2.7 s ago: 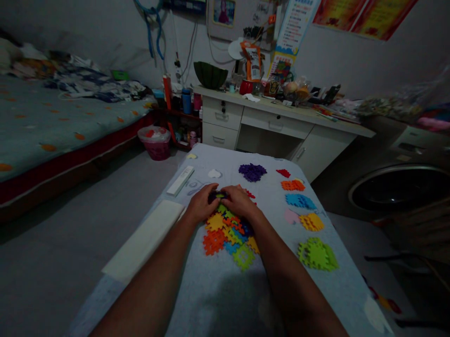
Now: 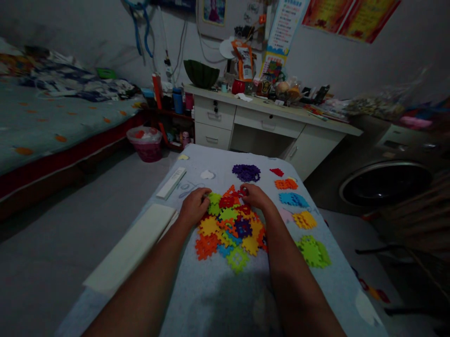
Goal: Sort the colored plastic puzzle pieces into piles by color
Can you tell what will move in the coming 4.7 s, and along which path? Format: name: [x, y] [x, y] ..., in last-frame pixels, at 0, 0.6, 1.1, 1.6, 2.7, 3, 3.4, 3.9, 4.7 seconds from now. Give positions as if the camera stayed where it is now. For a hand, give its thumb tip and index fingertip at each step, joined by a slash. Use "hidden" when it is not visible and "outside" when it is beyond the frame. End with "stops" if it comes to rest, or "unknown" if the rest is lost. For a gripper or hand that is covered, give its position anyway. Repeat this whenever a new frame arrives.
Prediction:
red triangle piece: [240, 194] [269, 168] [273, 169] [277, 171] [277, 171] hidden hidden hidden hidden
red square piece: [226, 202] [226, 202] [226, 202] [226, 202] [241, 193] [266, 174] [277, 170] stops
right hand: [245, 198]/[240, 191] [272, 171]/[272, 169] unknown

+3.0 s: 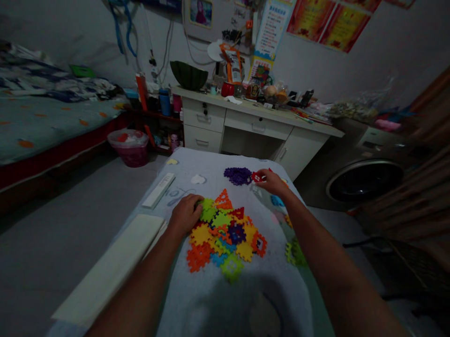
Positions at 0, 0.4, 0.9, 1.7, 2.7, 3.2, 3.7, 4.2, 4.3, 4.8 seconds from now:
red square piece: [257, 177] [269, 172] stops
orange triangle piece: [224, 199] [224, 199] [224, 199] [222, 199] [282, 178] [282, 182] [283, 186] stops
right hand: [257, 184]/[256, 176] [269, 178]/[270, 175] unknown

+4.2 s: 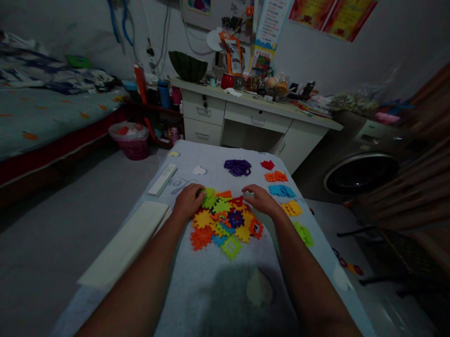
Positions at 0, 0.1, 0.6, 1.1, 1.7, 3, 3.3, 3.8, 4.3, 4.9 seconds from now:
red triangle piece: [238, 201] [238, 201] [241, 203] [275, 192] [271, 173] hidden [264, 164] [264, 164] [264, 164] hidden
orange triangle piece: [225, 195] [225, 195] [225, 195] [225, 195] [225, 195] [225, 195] [225, 195] [224, 195] [226, 197] [238, 188]
right hand: [245, 199]/[242, 193] [241, 205]/[238, 197] [249, 203]/[242, 203] [280, 191]/[279, 189] [272, 170]/[275, 169] unknown

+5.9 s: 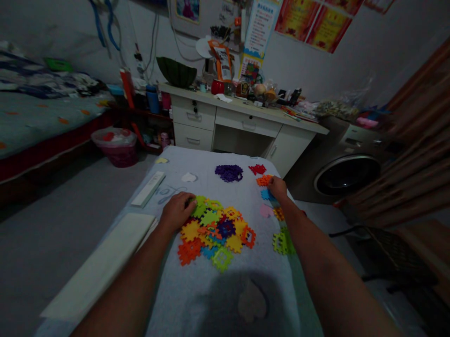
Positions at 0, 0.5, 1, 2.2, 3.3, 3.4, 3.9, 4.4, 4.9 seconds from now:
yellow gear piece: [231, 214] [231, 214] [232, 214] [278, 211] [283, 214] [283, 214] hidden hidden hidden
yellow gear piece: [240, 227] [240, 227] [240, 227] [240, 227] [243, 226] [245, 223] [274, 209] [279, 214] [281, 215]
right hand: [272, 186]/[269, 184] [241, 208]/[238, 204] [232, 219]/[232, 213] [285, 209]/[282, 203] [246, 221]/[243, 220] [246, 218]/[244, 216] [281, 208]/[275, 201] [283, 210]/[280, 206] [286, 209]/[282, 206]

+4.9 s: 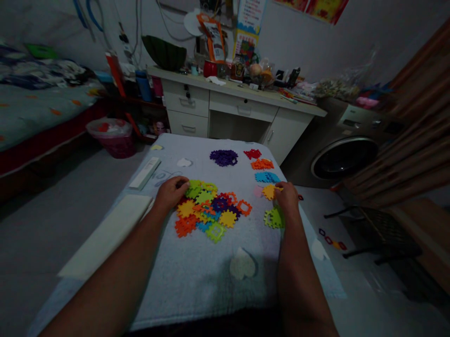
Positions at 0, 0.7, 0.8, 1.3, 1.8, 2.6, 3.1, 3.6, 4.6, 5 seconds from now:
orange square frame piece: [244, 208] [244, 207] [244, 207] [247, 192] [253, 164] [256, 164] [256, 164] [256, 164] hidden hidden
orange frame piece: [231, 198] [231, 198] [231, 198] [231, 198] [231, 198] [231, 198] [230, 197] [234, 195] [263, 161] [262, 163]
right hand: [278, 189]/[274, 187] [243, 214]/[240, 204] [244, 212]/[240, 205] [250, 190]/[249, 195] [259, 163]/[258, 162] [244, 182]/[242, 180] [237, 200]/[231, 192] [239, 198]/[237, 193] [267, 159]/[268, 159] unknown

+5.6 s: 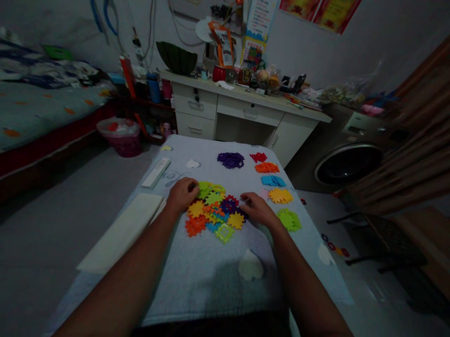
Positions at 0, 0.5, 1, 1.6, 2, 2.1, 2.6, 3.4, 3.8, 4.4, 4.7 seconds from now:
red puzzle piece: [232, 200] [238, 200] [239, 196] [265, 168] [265, 154] [261, 154] [256, 155] stops
purple square piece: [229, 206] [229, 206] [229, 206] [229, 206] [229, 206] [229, 206] [229, 206] [229, 206] [233, 202] [236, 172] [231, 163]
right hand: [242, 208]/[239, 199] [236, 207]/[234, 196] [242, 200]/[244, 196] [263, 170]/[268, 167] [265, 155]/[268, 152] [263, 154]/[264, 152] [256, 154]/[258, 154] [237, 194]/[234, 189] [232, 210]/[231, 204] [240, 174]/[241, 173] [234, 163]/[238, 165]

